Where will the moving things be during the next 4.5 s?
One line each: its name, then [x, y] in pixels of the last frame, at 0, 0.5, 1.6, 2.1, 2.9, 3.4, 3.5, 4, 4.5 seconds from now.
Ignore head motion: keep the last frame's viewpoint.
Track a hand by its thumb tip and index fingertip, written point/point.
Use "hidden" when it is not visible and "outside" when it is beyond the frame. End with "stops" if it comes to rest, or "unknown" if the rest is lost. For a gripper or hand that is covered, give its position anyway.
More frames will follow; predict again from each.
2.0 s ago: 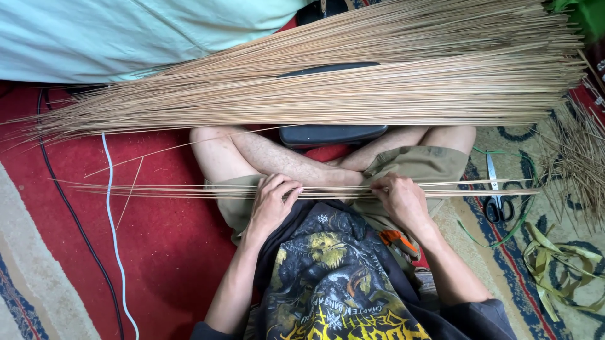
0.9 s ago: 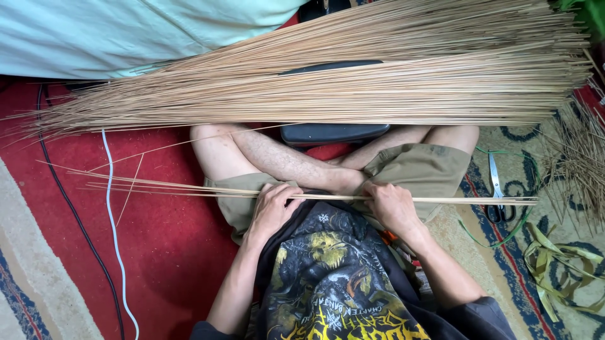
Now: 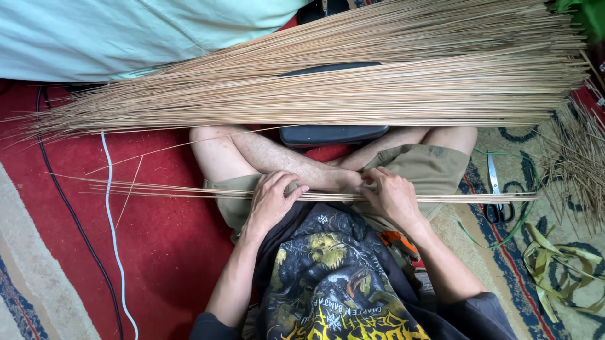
thin tan stick: hidden hidden hidden hidden hidden [323, 126] [323, 128] [321, 160] [321, 186]
left hand: [308, 187]/[299, 180] [302, 155]/[298, 150] [307, 123]/[302, 118] [305, 120]/[302, 120] [306, 121]/[302, 120] [303, 126]/[301, 125] [303, 131]/[299, 129] [297, 162]/[296, 161] [295, 187]/[294, 188]
right hand: [362, 191]/[365, 181] [369, 160]/[375, 152] [377, 126]/[382, 122] [375, 118]/[378, 117] [375, 120]/[376, 117] [375, 125]/[378, 124] [375, 128]/[378, 127] [371, 159]/[375, 159] [366, 189]/[369, 184]

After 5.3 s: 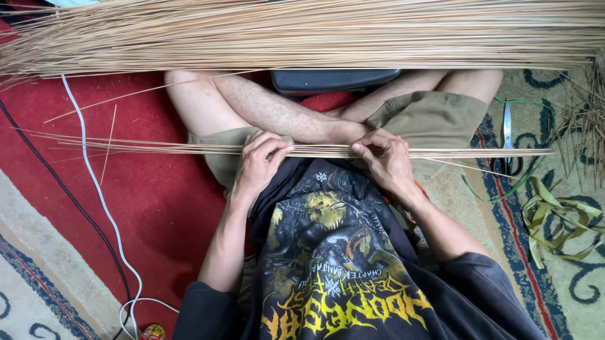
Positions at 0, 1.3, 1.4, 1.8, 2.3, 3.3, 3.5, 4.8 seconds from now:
left hand: [291, 148]/[290, 148] [292, 155]/[293, 148] [291, 156]/[293, 149] [300, 157]/[295, 144] [299, 103]/[294, 95] [299, 53]/[298, 52] [299, 53]/[298, 52] [294, 58]/[295, 59]
right hand: [354, 147]/[355, 148] [347, 164]/[347, 151] [348, 162]/[348, 153] [345, 160]/[351, 148] [368, 107]/[377, 97] [386, 45]/[387, 49] [387, 42]/[386, 47] [389, 47]/[389, 49]

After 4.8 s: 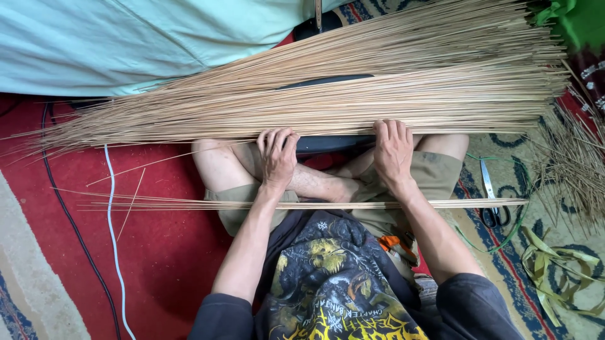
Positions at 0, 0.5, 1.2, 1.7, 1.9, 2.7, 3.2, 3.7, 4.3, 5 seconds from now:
small bundle of thin sticks: [320, 205] [320, 205] [320, 205] [320, 215] [321, 216] [320, 216] [324, 218] [325, 218] [323, 217] [315, 213]
thin tan stick: hidden [323, 166] [322, 193] [324, 210] [324, 212] hidden hidden hidden hidden hidden
left hand: [297, 136]/[298, 137] [297, 168]/[297, 165] [294, 196]/[293, 194] [309, 213]/[309, 212] [308, 214]/[308, 213] [306, 211]/[306, 210] [319, 187]/[317, 188] [308, 174]/[311, 168] [308, 204]/[307, 194] [312, 192]/[307, 184]
right hand: [375, 127]/[375, 128] [374, 165]/[376, 162] [368, 193]/[369, 190] [365, 210]/[364, 207] [364, 214]/[364, 210] [363, 216]/[363, 213] [362, 217]/[362, 213] [361, 217]/[360, 214] [358, 219]/[358, 212] [315, 191]/[329, 158]

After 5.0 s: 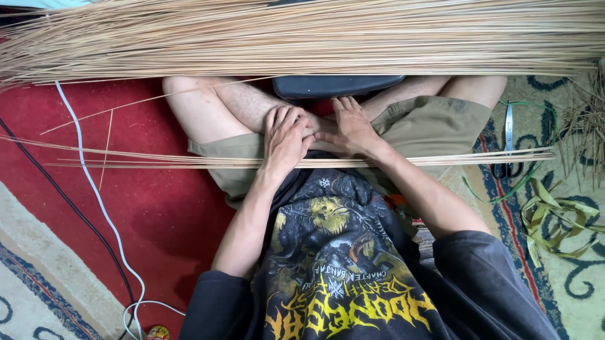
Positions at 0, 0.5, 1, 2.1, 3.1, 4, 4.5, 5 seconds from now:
thin tan stick: hidden hidden hidden [309, 76] [307, 122] [313, 155] hidden hidden
left hand: [313, 139]/[307, 129] [312, 134]/[307, 123] [279, 78]/[278, 76] [274, 82]/[277, 79] [278, 125]/[277, 122] [283, 158]/[282, 157] [283, 168]/[283, 166] [285, 169]/[285, 162]
right hand: [316, 137]/[332, 99] [333, 134]/[338, 116] [379, 71]/[382, 64] [383, 70]/[387, 70] [386, 125]/[389, 121] [384, 156]/[383, 152] [381, 167]/[381, 163] [378, 170]/[376, 164]

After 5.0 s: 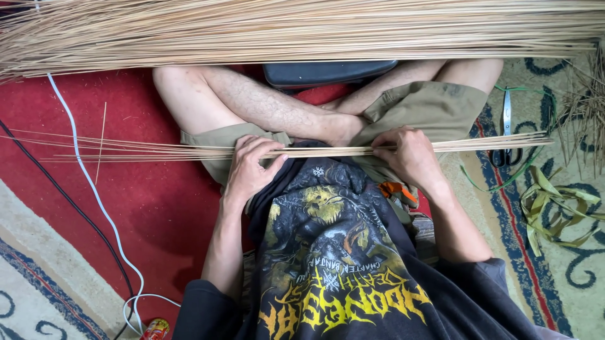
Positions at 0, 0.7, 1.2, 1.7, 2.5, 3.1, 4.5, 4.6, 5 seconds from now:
thin tan stick: hidden hidden hidden hidden hidden hidden [305, 98] [305, 104] [307, 125]
left hand: [285, 156]/[285, 148] [291, 125]/[288, 120] [281, 57]/[278, 55] [283, 40]/[281, 40] [284, 40]/[284, 39] [282, 42]/[283, 39] [270, 99]/[270, 98] [270, 105]/[270, 104] [269, 125]/[268, 124]
right hand: [379, 156]/[377, 150] [375, 134]/[377, 126] [382, 69]/[386, 61] [386, 33]/[389, 33] [384, 27]/[387, 30] [388, 29]/[382, 26] [390, 95]/[385, 96] [392, 101]/[386, 102] [387, 127]/[384, 125]

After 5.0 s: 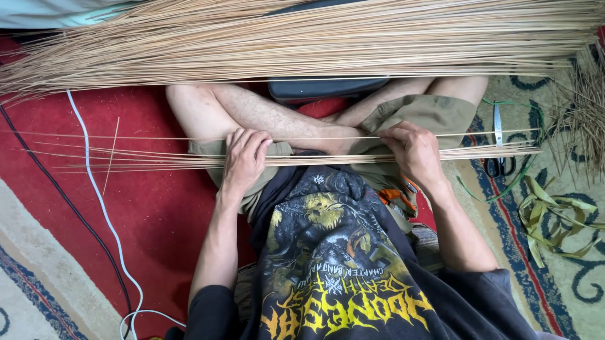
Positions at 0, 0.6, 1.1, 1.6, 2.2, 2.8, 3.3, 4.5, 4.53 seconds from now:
left hand: [272, 139]/[270, 138] [272, 159]/[267, 158] [273, 156]/[267, 155] [274, 152]/[266, 148] [283, 123]/[279, 116] [294, 83]/[293, 80] stops
right hand: [383, 140]/[380, 139] [377, 161]/[375, 158] [375, 160]/[372, 154] [372, 157]/[370, 150] [370, 123]/[372, 115] [364, 79]/[367, 72] [355, 76]/[359, 73] [366, 89]/[379, 81] [369, 88]/[382, 77]

